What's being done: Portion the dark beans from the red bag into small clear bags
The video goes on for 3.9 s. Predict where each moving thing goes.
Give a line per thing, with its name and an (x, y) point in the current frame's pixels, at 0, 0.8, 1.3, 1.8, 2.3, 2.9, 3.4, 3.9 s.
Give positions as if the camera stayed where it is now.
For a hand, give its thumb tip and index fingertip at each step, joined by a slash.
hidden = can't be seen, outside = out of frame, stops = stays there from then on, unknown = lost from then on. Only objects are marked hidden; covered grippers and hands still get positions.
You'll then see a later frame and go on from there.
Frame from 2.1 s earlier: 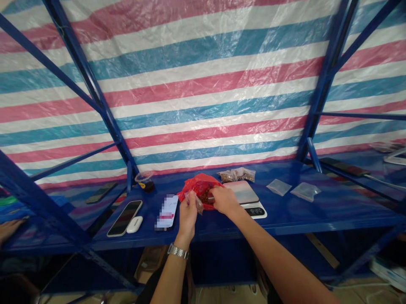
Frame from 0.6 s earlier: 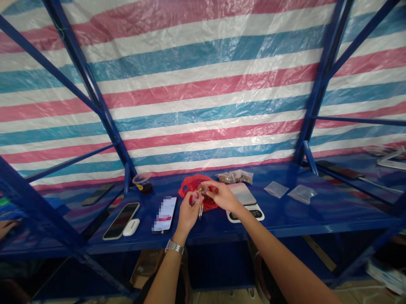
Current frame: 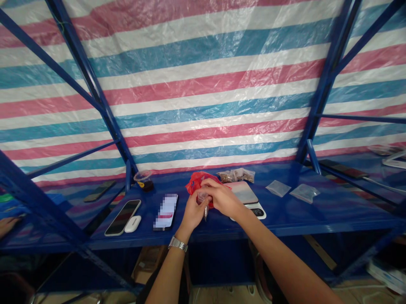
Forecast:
small clear zip bag: (204, 203) (197, 207) (196, 202) (195, 199) (200, 196) (194, 203) (196, 207) (197, 207)
left hand: (211, 196)/(208, 193) (197, 190)/(199, 200) (194, 187)/(195, 197) (200, 196)/(197, 195) (205, 197)/(201, 194) (200, 201)/(195, 200) (201, 201)/(193, 202) (199, 205)/(193, 200)
right hand: (212, 197)/(196, 195) (212, 191)/(205, 188) (210, 197)/(202, 195) (209, 192)/(203, 189) (206, 193)/(195, 191) (215, 194)/(207, 189) (215, 197)/(207, 195) (213, 201)/(206, 197)

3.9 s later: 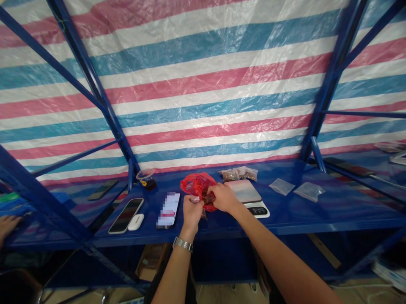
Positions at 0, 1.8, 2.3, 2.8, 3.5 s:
small clear zip bag: (200, 205) (201, 199) hidden hidden (195, 197)
right hand: (215, 199)/(209, 196) (208, 195)/(199, 196) (217, 196)/(208, 192) (213, 198)/(209, 194) (208, 191)/(204, 188)

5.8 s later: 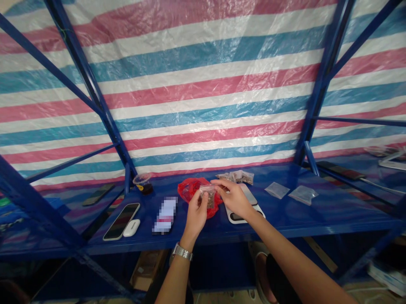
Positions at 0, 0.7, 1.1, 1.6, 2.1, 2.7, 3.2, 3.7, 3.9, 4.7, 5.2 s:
small clear zip bag: (209, 196) (229, 188) (239, 193) (239, 192) (239, 192) (238, 193) (215, 193) (202, 193) (203, 192) (207, 193) (228, 189)
left hand: (209, 192)/(212, 190) (208, 190)/(210, 187) (202, 192)/(207, 193) (200, 193)/(205, 195) (200, 194)/(205, 195) (203, 195)/(208, 197) (210, 193)/(208, 191) (203, 191)/(209, 194) (203, 191)/(209, 191) (202, 188)/(204, 189) (202, 187)/(206, 184)
right hand: (215, 187)/(209, 184) (233, 180)/(232, 175) (248, 180)/(247, 178) (258, 177)/(253, 176) (255, 178)/(251, 178) (243, 183)/(241, 184) (212, 182)/(212, 177) (202, 188)/(197, 187) (205, 186)/(199, 184) (208, 182)/(209, 176) (231, 179)/(231, 174)

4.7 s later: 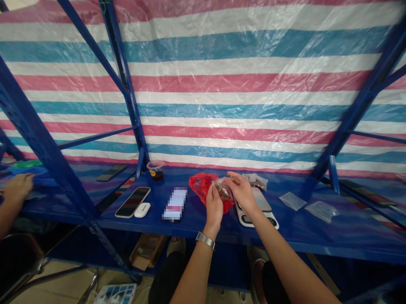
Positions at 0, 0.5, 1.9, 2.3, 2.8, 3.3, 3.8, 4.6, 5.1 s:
small clear zip bag: (222, 189) (244, 189) (251, 196) (250, 196) (250, 192) (228, 191) (222, 193) (226, 191) (236, 184)
left hand: (218, 184)/(220, 185) (220, 183)/(223, 181) (220, 187)/(224, 189) (221, 188)/(225, 191) (234, 196)/(237, 197) unknown
right hand: (225, 179)/(226, 173) (249, 179)/(249, 175) (264, 186)/(259, 185) (258, 184)/(253, 184) (253, 183)/(250, 184) (228, 180)/(228, 173) (223, 182)/(221, 179) (226, 183)/(223, 180) (242, 179)/(239, 179)

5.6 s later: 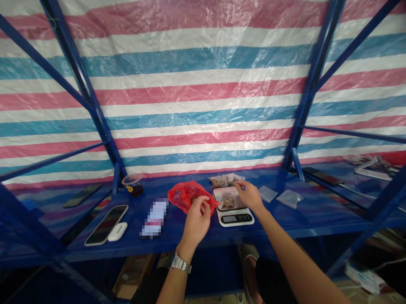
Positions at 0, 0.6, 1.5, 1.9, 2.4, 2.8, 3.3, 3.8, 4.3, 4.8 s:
small clear zip bag: (229, 199) (228, 200) (227, 199) (227, 199) (227, 199) (219, 194) stops
left hand: (207, 204)/(211, 201) (209, 206)/(214, 199) (200, 197)/(208, 195) (204, 198)/(211, 197) (209, 199)/(217, 198) (215, 191)/(212, 186) (213, 188)/(216, 191) (214, 189)/(217, 188) (211, 189)/(213, 190) (212, 190)/(216, 193)
right hand: (236, 185)/(233, 185) (240, 182)/(236, 184) (234, 185)/(231, 185) (233, 186)/(231, 186) (231, 188)/(230, 189) (222, 184)/(219, 185) (219, 186)/(220, 180) (216, 186)/(217, 180) (213, 187)/(214, 179) (215, 189)/(215, 180)

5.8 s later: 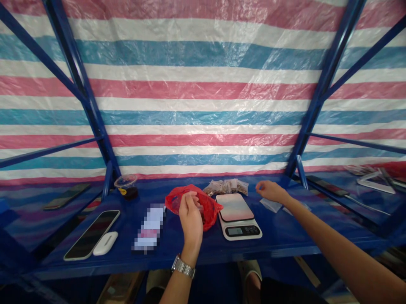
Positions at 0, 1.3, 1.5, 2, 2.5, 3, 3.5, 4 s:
small clear zip bag: (271, 204) (203, 209) (191, 219) (198, 223) (201, 241) (197, 231) (188, 215) (181, 208)
left hand: (189, 192)/(196, 194) (207, 208)/(205, 196) (194, 206)/(195, 209) (195, 207)/(198, 213) (200, 221)/(199, 234) (198, 210)/(197, 222) (185, 200)/(189, 202) (186, 205)/(183, 200)
right hand: (257, 191)/(256, 191) (223, 207)/(222, 206) (206, 210)/(203, 209) (201, 201)/(207, 205) (198, 212)/(194, 213) (204, 203)/(199, 199) (202, 205)/(195, 203) (198, 201)/(194, 197)

